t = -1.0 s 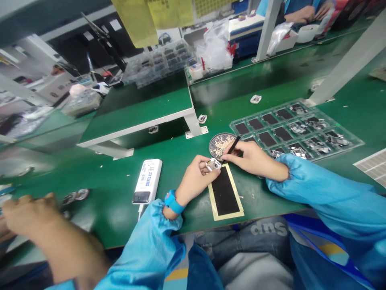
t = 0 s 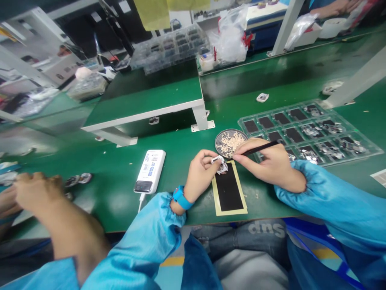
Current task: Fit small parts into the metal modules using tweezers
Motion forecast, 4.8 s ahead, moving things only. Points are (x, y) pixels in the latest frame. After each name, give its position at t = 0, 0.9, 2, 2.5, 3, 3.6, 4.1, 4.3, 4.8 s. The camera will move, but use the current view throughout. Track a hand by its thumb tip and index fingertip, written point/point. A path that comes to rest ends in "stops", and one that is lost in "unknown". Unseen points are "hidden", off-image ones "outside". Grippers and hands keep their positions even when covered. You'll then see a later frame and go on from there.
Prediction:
black tweezers: (258, 149) (248, 152) (248, 157) (253, 150) (290, 113) (319, 115) (256, 117) (247, 137) (237, 157)
small silver metal module: (220, 165) (221, 164) (221, 160) (219, 160) (216, 154) (223, 167) (222, 171) (219, 165) (220, 162)
small black and silver circuit board: hidden hidden hidden hidden hidden hidden (248, 124) (233, 145) (222, 159)
left hand: (225, 160)/(216, 157) (224, 160)/(217, 158) (221, 155)/(217, 154) (218, 154)/(217, 151) (212, 151)/(210, 148) (228, 162)/(224, 159) (229, 162)/(224, 164) (220, 154)/(221, 158) (215, 156)/(222, 150)
right hand: (236, 158)/(236, 156) (231, 158)/(229, 157) (231, 160)/(227, 158) (234, 158)/(232, 154) (306, 94)/(285, 110) (308, 128)/(312, 125) (245, 133)/(247, 132) (235, 145)/(233, 146) (225, 166)/(230, 169)

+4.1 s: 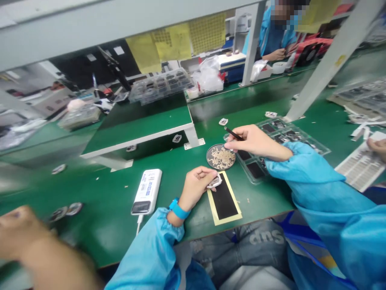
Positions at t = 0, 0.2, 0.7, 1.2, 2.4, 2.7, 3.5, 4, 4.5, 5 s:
black tweezers: (234, 135) (230, 150) (226, 167) (226, 162) (225, 160) (224, 158) (223, 168) (220, 169) (228, 155) (231, 149)
small silver metal module: (215, 181) (205, 173) (207, 165) (207, 168) (208, 165) (208, 165) (208, 167) (211, 168) (213, 171) (180, 149)
small black and silver circuit board: (229, 140) (221, 157) (214, 171) (214, 170) (213, 168) (212, 167) hidden hidden (212, 170) (179, 147)
left hand: (219, 172)/(216, 175) (211, 166)/(213, 170) (207, 168)/(212, 163) (217, 177)/(215, 162) (217, 175)/(214, 161) (216, 172)/(215, 165) (213, 173)/(216, 166) (213, 173)/(216, 167) (211, 172)/(213, 167) (179, 148)/(177, 147)
right hand: (227, 147)/(230, 146) (222, 157)/(221, 158) (216, 176)/(222, 178) (216, 170)/(225, 175) (215, 171)/(213, 164) (213, 170)/(217, 167) (218, 172)/(212, 169) (218, 172)/(212, 170) (222, 161)/(220, 160) (226, 153)/(228, 153)

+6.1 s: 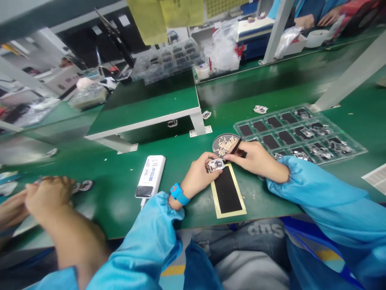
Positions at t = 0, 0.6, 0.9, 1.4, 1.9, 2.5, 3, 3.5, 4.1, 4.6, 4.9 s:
black tweezers: (235, 148) (239, 144) (237, 146) (238, 145) (254, 138) (252, 144) (261, 142) (242, 152) (242, 153) (238, 161) (247, 152)
right hand: (225, 157)/(229, 155) (227, 153)/(228, 152) (227, 154)/(229, 153) (226, 154)/(228, 153) (236, 145)/(240, 145) (234, 152)/(236, 151) (239, 151)/(241, 150) (228, 160)/(228, 159) (228, 162)/(227, 161) (228, 168)/(223, 165) (232, 162)/(228, 159)

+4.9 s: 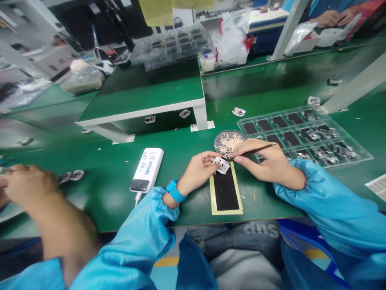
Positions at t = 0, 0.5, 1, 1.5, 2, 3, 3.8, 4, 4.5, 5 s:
black tweezers: (253, 151) (258, 149) (253, 135) (322, 106) (302, 116) (246, 147) stops
small silver metal module: (221, 165) (224, 166) (230, 159) (232, 165) (230, 171) (225, 177) (223, 158) stops
left hand: (222, 165)/(223, 157) (225, 164)/(222, 159) (225, 159)/(224, 156) (225, 160)/(225, 158) (227, 161)/(225, 165) (225, 159)/(224, 170) (214, 154)/(222, 149) (219, 163)/(223, 149) (224, 164)/(222, 148) (224, 163)/(221, 147)
right hand: (236, 160)/(232, 157) (237, 159)/(236, 157) (251, 129)/(248, 134) (313, 114)/(320, 111) unknown

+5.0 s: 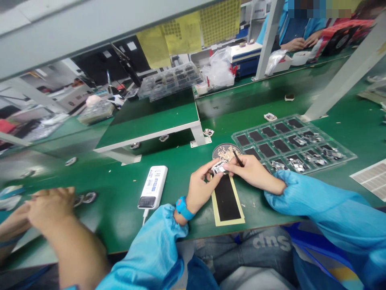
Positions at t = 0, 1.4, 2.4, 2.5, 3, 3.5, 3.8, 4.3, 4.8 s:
black tweezers: (238, 159) (232, 160) (230, 171) (229, 171) (236, 155) (249, 145) (237, 158) (234, 159) (244, 150)
small silver metal module: (219, 168) (222, 168) (217, 172) (213, 175) (184, 159) (167, 139) stops
small silver metal module: (163, 138) (163, 138) (163, 138) (163, 138) (163, 138) (174, 149) (181, 156) (219, 170) (215, 171)
small black and silver circuit board: (220, 168) (217, 167) hidden hidden (188, 156) hidden hidden hidden hidden
left hand: (221, 174)/(219, 160) (220, 171)/(220, 164) (219, 174)/(223, 167) (219, 175)/(223, 166) (187, 156)/(188, 151) unknown
right hand: (224, 167)/(230, 173) (220, 171)/(221, 168) (225, 174)/(221, 171) (225, 174)/(221, 172) (232, 157)/(229, 156) (240, 144)/(240, 154) (228, 167)/(228, 165) (225, 167)/(227, 165) (230, 160)/(232, 158)

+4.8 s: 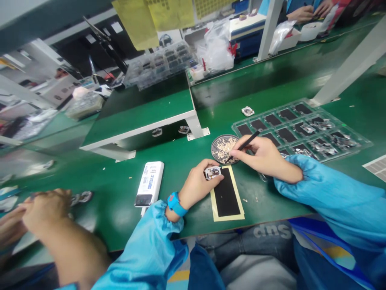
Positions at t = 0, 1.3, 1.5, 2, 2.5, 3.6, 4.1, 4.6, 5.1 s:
black tweezers: (246, 143) (238, 157) (239, 157) (239, 157) (237, 166) (244, 160) (238, 168) (251, 156) (310, 88)
small silver metal module: (212, 172) (213, 177) (213, 178) (212, 177) (210, 176) (208, 172) (208, 172) (212, 174) (232, 164)
left hand: (222, 176)/(219, 167) (219, 173)/(221, 167) (219, 173)/(221, 167) (219, 173)/(221, 167) (219, 171)/(221, 166) (218, 169)/(217, 161) (220, 171)/(217, 162) (222, 171)/(218, 165) (218, 162)/(216, 159)
right hand: (231, 154)/(233, 152) (225, 166)/(225, 163) (225, 167)/(225, 163) (225, 167)/(225, 163) (226, 173)/(222, 170) (230, 169)/(227, 166) (230, 173)/(225, 171) (231, 162)/(234, 158) (296, 94)/(289, 101)

